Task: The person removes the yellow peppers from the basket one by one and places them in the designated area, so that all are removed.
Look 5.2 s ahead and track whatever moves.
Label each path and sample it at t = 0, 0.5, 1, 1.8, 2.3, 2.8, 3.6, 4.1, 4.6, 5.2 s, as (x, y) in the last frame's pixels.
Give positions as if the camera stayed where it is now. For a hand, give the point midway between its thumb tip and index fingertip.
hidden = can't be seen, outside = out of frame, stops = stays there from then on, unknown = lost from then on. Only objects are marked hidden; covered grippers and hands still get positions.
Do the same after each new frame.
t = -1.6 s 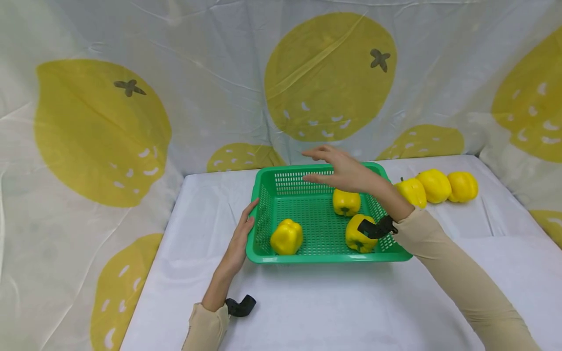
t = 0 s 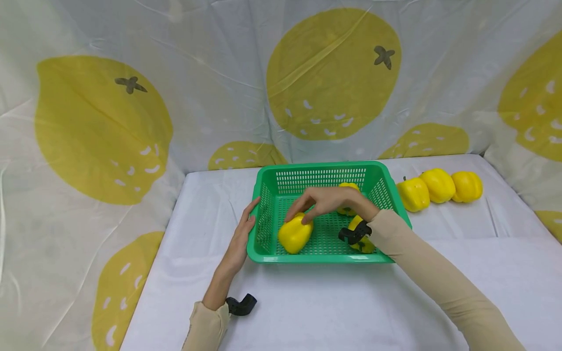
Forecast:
yellow bell pepper: (295, 233) (298, 234) (301, 233) (305, 234) (313, 198) (360, 169) (476, 188) (498, 215) (493, 220) (490, 219)
right hand: (287, 224) (291, 228) (292, 229) (294, 231) (305, 195) (357, 164) (476, 183) (503, 208) (500, 216) (492, 213)

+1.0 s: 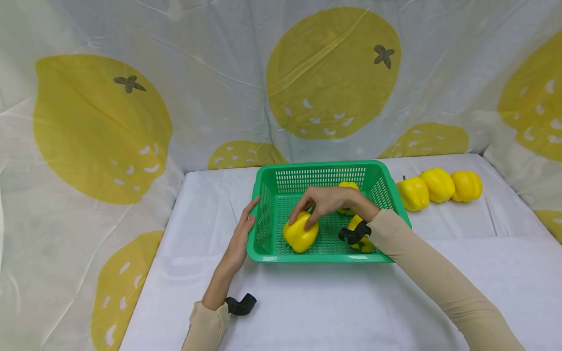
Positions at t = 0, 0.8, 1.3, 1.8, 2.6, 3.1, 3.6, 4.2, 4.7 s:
yellow bell pepper: (300, 232) (305, 234) (313, 198) (361, 168) (476, 188) (497, 214) (492, 220) stops
right hand: (292, 228) (294, 230) (305, 195) (357, 164) (476, 183) (503, 207) (500, 215) (491, 213) (492, 211)

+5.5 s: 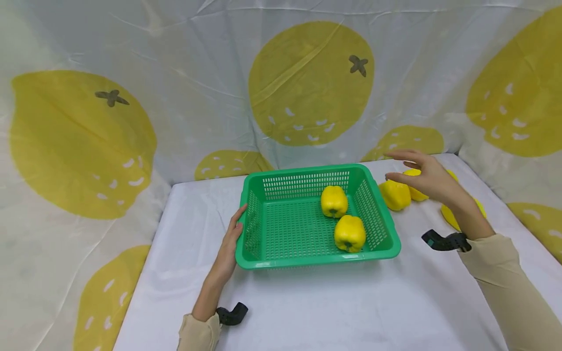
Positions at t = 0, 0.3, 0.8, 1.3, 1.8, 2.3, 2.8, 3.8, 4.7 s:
yellow bell pepper: (335, 202) (335, 202) (335, 202) (334, 202) (333, 203) (329, 206) (327, 205) (327, 187) (405, 170)
right hand: (382, 167) (342, 167) (322, 185) (328, 198) (329, 200) (321, 205) (319, 206) (320, 184) (404, 166)

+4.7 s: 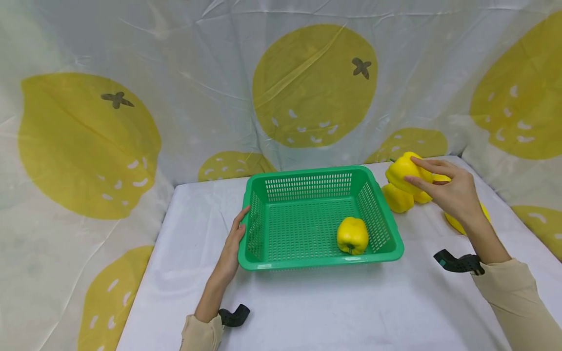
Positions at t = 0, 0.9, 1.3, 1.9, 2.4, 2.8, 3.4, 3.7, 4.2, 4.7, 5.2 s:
yellow bell pepper: (408, 173) (442, 211) (440, 216) stops
right hand: (407, 168) (439, 206) (431, 214) (433, 213) (436, 213) (437, 215) (416, 183) (376, 174) (333, 188) (332, 217) (342, 233)

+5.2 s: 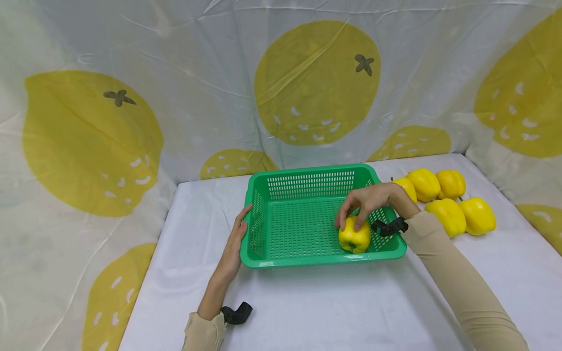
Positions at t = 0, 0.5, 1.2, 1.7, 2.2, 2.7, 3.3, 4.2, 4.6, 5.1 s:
yellow bell pepper: (355, 235) (354, 235) (351, 235) (339, 225) (338, 224) (336, 215) (365, 171) (427, 199) (425, 212) (420, 218)
right hand: (344, 231) (342, 232) (344, 234) (334, 225) (331, 223) (326, 208) (364, 163) (430, 191) (424, 204) (414, 214)

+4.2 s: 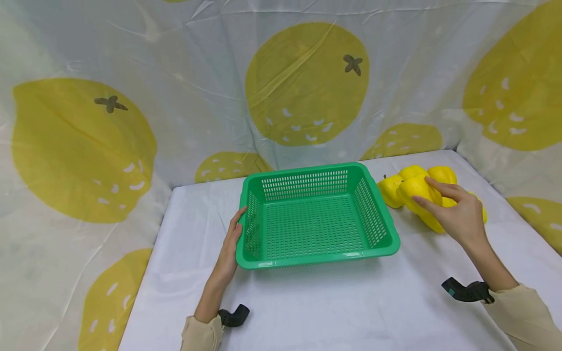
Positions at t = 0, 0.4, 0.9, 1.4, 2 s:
yellow bell pepper: (419, 195) (417, 208) (413, 214) stops
right hand: (420, 187) (415, 200) (406, 210) stops

